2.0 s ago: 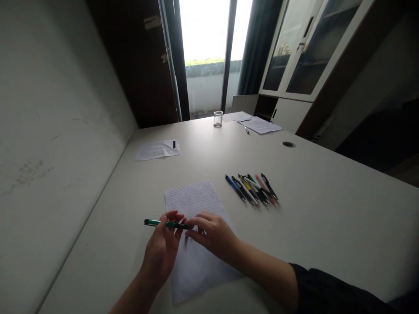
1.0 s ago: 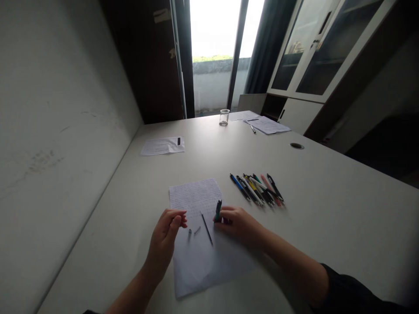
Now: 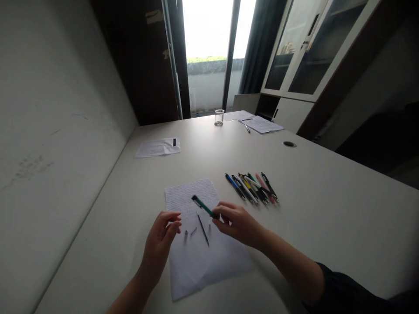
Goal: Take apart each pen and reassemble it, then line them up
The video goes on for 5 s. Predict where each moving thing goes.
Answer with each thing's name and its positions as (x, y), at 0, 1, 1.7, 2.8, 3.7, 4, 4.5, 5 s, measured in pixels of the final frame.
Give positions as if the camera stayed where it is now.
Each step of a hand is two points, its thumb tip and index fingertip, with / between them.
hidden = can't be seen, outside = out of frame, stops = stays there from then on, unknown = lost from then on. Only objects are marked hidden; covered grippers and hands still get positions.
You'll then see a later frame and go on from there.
green pen barrel: (205, 208) (184, 212) (189, 215) (224, 214) (226, 218) (229, 208) (193, 238) (190, 227)
left hand: (177, 223)/(179, 216) (174, 220)/(175, 215) (178, 222)/(178, 217) (173, 218)/(173, 216) (171, 218)/(172, 217) (172, 220)/(173, 219) (189, 240)/(191, 221) (185, 234)/(191, 228)
right hand: (215, 222)/(212, 219) (221, 216)/(217, 215) (218, 221)/(213, 207) (240, 233)/(231, 230) (237, 232)/(239, 232) (239, 221)/(242, 223) (215, 237)/(213, 232) (216, 225)/(214, 218)

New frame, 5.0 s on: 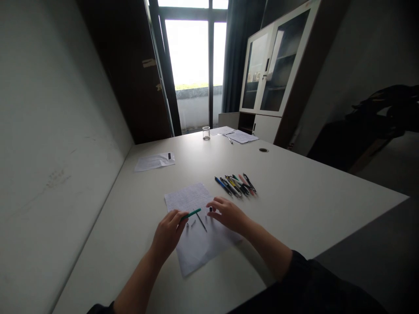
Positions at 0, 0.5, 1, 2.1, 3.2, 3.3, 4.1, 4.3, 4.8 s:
black pen grip sleeve: (211, 209) (204, 208) (204, 207) (197, 215) (195, 212) stops
small pale pen click piece: (206, 218) (206, 218) (206, 218) hidden (204, 209) (203, 210) (204, 210) (204, 210) (201, 207)

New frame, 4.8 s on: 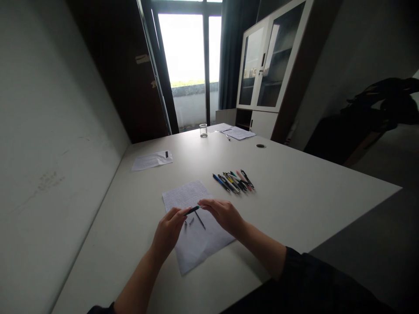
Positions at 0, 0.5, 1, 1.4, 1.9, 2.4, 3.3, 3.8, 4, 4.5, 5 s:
green pen barrel: (187, 213) (184, 210) (178, 206) (178, 206) (180, 208) (180, 209) (179, 207) (179, 208) (181, 209) stops
black pen grip sleeve: (192, 209) (188, 206) (183, 203) (183, 202) (184, 204) (184, 205) (183, 203) (184, 205) (185, 206) (187, 207) (188, 208)
thin ink refill: (200, 220) (200, 220) (201, 209) (201, 201) (202, 189) (200, 191) (189, 198) stops
small pen spring: (191, 222) (191, 222) (191, 222) (191, 222) (191, 222) (191, 222) (193, 208) (194, 201) (196, 201) (196, 201) (194, 205)
left hand: (184, 218)/(191, 209) (182, 215)/(187, 207) (176, 212)/(181, 205) (176, 212)/(181, 205) (177, 213)/(182, 207) (178, 213)/(182, 209) (178, 211)/(182, 206) (178, 213)/(182, 207) (179, 214)/(184, 208) stops
right hand: (204, 209)/(199, 204) (203, 212)/(198, 212) (202, 222)/(202, 223) (205, 225)/(203, 222) (208, 187)/(209, 186) (207, 188)/(207, 187) (194, 223)/(193, 224) (201, 210)/(194, 205) (202, 204)/(198, 202) (201, 199)/(201, 197) (196, 206)/(196, 204)

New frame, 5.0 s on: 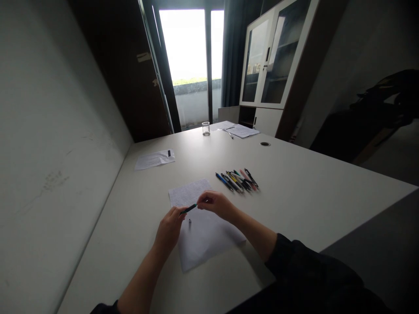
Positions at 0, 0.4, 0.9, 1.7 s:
small pen spring: (197, 205) (191, 199) (191, 200) hidden
silver pen tip cone: (190, 222) (190, 222) (192, 215) (196, 205)
right hand: (199, 206)/(199, 204) (194, 219)/(191, 212) (193, 221)/(192, 222) (196, 205)/(195, 204)

